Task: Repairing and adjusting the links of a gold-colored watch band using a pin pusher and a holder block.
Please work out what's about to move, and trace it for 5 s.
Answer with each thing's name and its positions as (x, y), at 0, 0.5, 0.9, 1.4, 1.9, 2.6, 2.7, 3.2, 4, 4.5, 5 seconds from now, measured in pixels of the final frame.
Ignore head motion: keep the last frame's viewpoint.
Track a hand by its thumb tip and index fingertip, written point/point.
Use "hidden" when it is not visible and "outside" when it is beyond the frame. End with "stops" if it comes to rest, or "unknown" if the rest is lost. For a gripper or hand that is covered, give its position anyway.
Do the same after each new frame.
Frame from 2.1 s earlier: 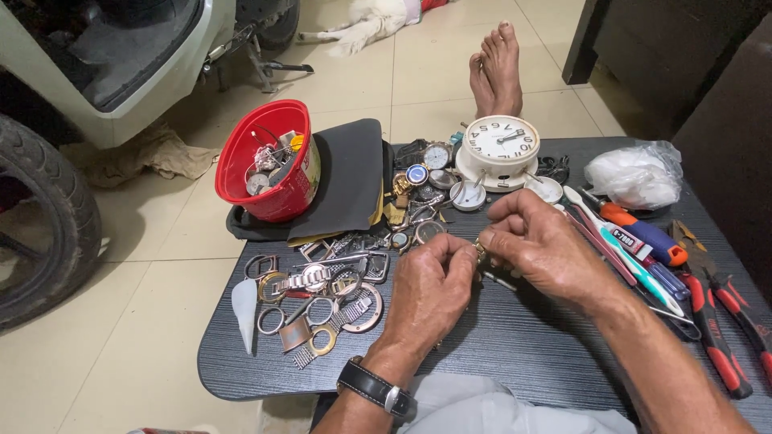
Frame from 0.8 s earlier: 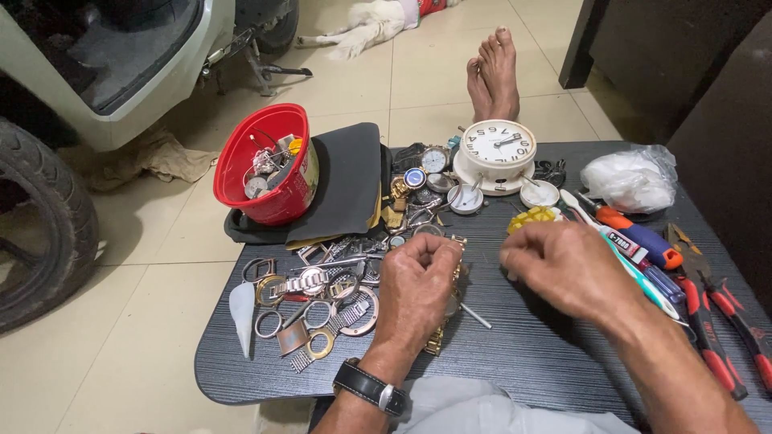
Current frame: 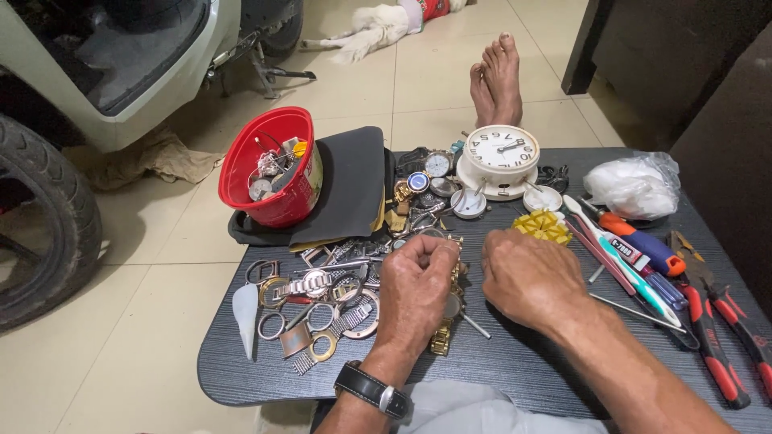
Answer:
right hand: (490, 261)/(498, 272) (484, 247)/(483, 243) (476, 251)/(486, 235) (477, 255)/(499, 239) (479, 256)/(503, 239) (484, 251)/(507, 238) (489, 241)/(509, 231) (483, 238)/(501, 231) (481, 257)/(507, 240) stops

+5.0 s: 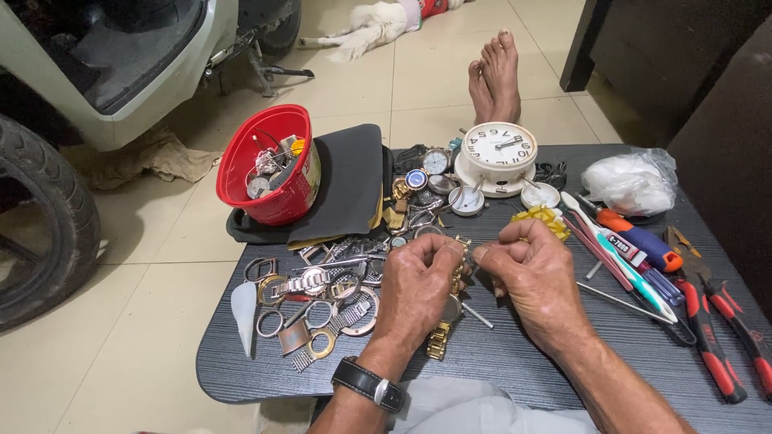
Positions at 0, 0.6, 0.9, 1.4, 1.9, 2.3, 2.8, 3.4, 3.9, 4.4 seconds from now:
gold metal-band watch: (450, 306) (451, 308) (450, 305) (452, 300) (465, 266) (466, 265) (468, 267) (469, 268) (469, 269) (463, 255)
small watchmaker's hammer: (595, 289) (595, 289) (595, 289) (595, 289) (595, 289) (544, 271) (522, 253) (511, 258) (507, 259) (541, 252)
left hand: (453, 252)/(465, 259) (454, 255)/(465, 263) (454, 251)/(465, 260) (454, 253)/(469, 263) (463, 268)/(472, 261) (466, 266)/(461, 272) (469, 269)/(466, 270) (470, 270)/(467, 269) (469, 270)/(465, 271) (459, 253)/(462, 255)
right hand: (481, 255)/(506, 238) (478, 257)/(501, 241) (480, 255)/(488, 243) (471, 258)/(465, 239) (477, 258)/(476, 254) (528, 263)/(536, 258) (531, 265)/(537, 262) (525, 270)/(527, 273) (520, 269)/(527, 274) (556, 261)/(561, 263)

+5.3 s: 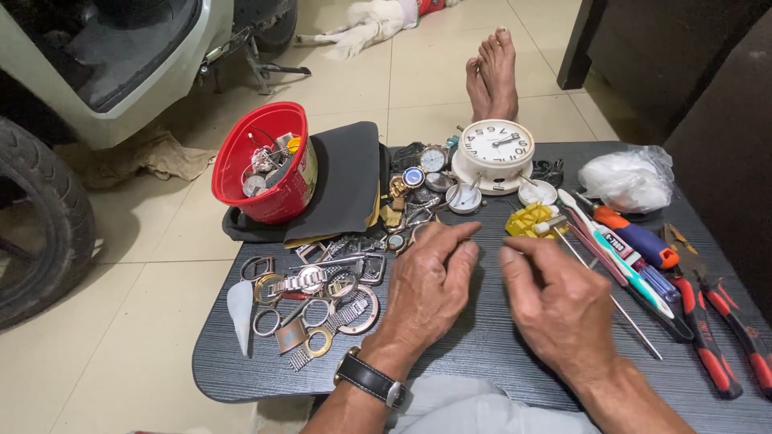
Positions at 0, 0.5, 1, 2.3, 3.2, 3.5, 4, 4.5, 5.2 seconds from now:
gold metal-band watch: (470, 259) (475, 264) (476, 265) (458, 249) (461, 266) (459, 265) (453, 262) stops
small watchmaker's hammer: (600, 285) (600, 285) (600, 285) (600, 285) (546, 249) (511, 230) (502, 271) stops
yellow band holder block: (532, 223) (532, 223) (532, 223) (532, 223) (532, 223) (527, 216) (495, 209) stops
pink metal tweezers: (595, 247) (595, 247) (595, 247) (595, 247) (595, 247) (595, 247) hidden hidden (590, 230)
left hand: (469, 250)/(476, 230) (485, 270)/(483, 255) (490, 270)/(482, 253) (470, 255)/(460, 223) (471, 246)/(470, 230) (465, 243)/(466, 229) (459, 237)/(459, 226) stops
right hand: (510, 259)/(507, 245) (497, 254)/(487, 239) (500, 254)/(493, 239) (533, 246)/(530, 234) (543, 256)/(548, 239) (522, 249)/(520, 234) (523, 238)/(522, 232) (519, 241)/(535, 219) (582, 236)/(596, 227)

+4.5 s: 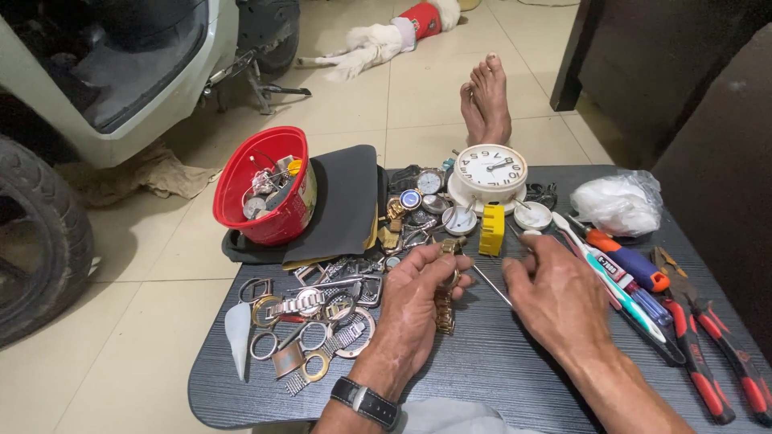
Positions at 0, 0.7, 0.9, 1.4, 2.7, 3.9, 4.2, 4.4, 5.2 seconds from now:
gold metal-band watch: (448, 286) (448, 285) (448, 286) (449, 279) (454, 282) (453, 288) (462, 287) (459, 283) (463, 294)
pink metal tweezers: hidden (577, 257) (571, 253) (558, 252) (482, 278) (482, 285) (499, 268) (487, 278) (487, 284)
small white cotton wad: (532, 234) (532, 234) (532, 234) (532, 234) (461, 262) (462, 270) (478, 254) (468, 264) (472, 271)
left hand: (451, 259)/(454, 249) (452, 260)/(453, 248) (454, 262)/(453, 249) (459, 273)/(451, 245) (453, 264)/(462, 256) (456, 263)/(464, 261) (462, 268)/(476, 264) (474, 288)/(478, 262) (463, 265)/(478, 270)
right hand: (512, 265)/(528, 243) (573, 260)/(587, 251) (579, 263)/(586, 267) (559, 266)/(574, 250) (498, 305)/(494, 281) (494, 308)/(484, 286) (515, 290)/(508, 269) (506, 296)/(495, 275) (504, 303)/(493, 284)

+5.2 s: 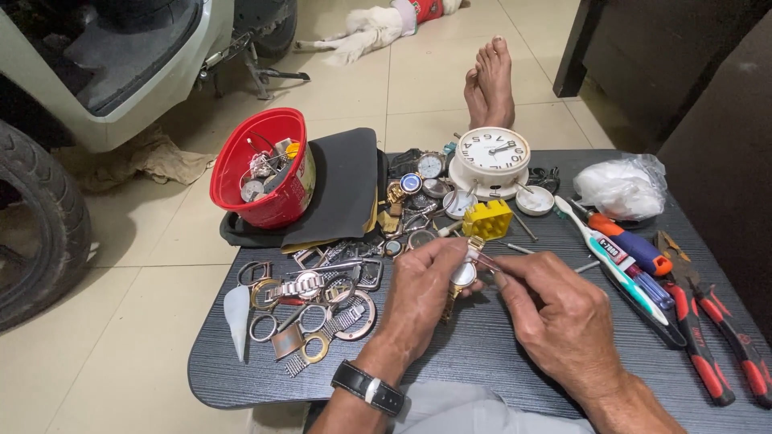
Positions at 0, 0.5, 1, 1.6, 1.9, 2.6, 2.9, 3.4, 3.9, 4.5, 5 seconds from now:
pink metal tweezers: (489, 264) (496, 252) (493, 256) (498, 253) (501, 250) (488, 259) stops
left hand: (464, 246)/(479, 252) (469, 266)/(475, 240) (468, 265)/(477, 242) (473, 263)/(472, 240) (467, 268)/(473, 238) (455, 243)/(469, 243) (461, 244)/(474, 248) (453, 245)/(466, 241) (457, 258)/(469, 237) (462, 268)/(470, 233) (456, 248)/(464, 231)
right hand: (506, 284)/(495, 265) (511, 274)/(504, 255) (508, 276)/(502, 260) (514, 272)/(508, 255) (515, 270)/(510, 253) (506, 279)/(498, 263) (502, 280)/(494, 263) (500, 284)/(490, 264) (506, 283)/(493, 265) (507, 277)/(497, 261) (501, 280)/(492, 261)

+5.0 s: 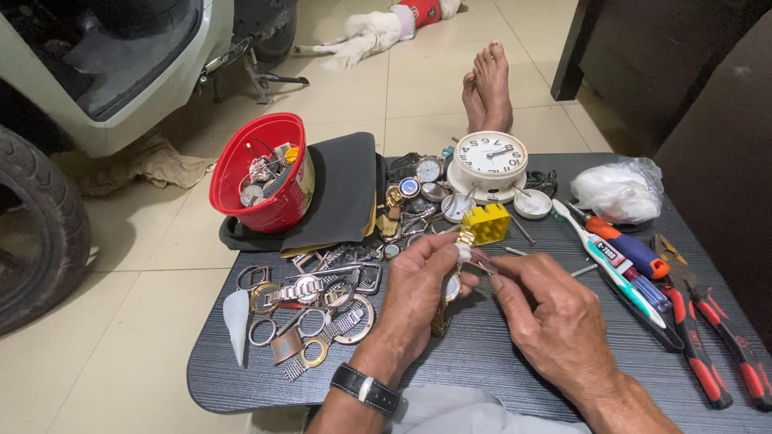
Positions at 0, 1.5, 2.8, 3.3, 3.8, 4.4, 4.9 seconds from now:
pink metal tweezers: (484, 263) (485, 266) (498, 254) (484, 267) (492, 260) (499, 261) (492, 262)
small white cotton wad: (463, 253) (466, 258) (479, 243) (466, 257) (472, 250) stops
left hand: (454, 252)/(462, 235) (465, 274)/(469, 239) (467, 285)/(461, 232) (463, 270)/(467, 240) (464, 262)/(472, 247) (465, 272)/(462, 238) (468, 287)/(463, 236)
right hand: (499, 285)/(490, 266) (503, 286)/(495, 272) (513, 275)/(508, 259) (502, 287)/(490, 270) (505, 284)/(499, 262) (516, 280)/(508, 266) (509, 278)/(499, 265)

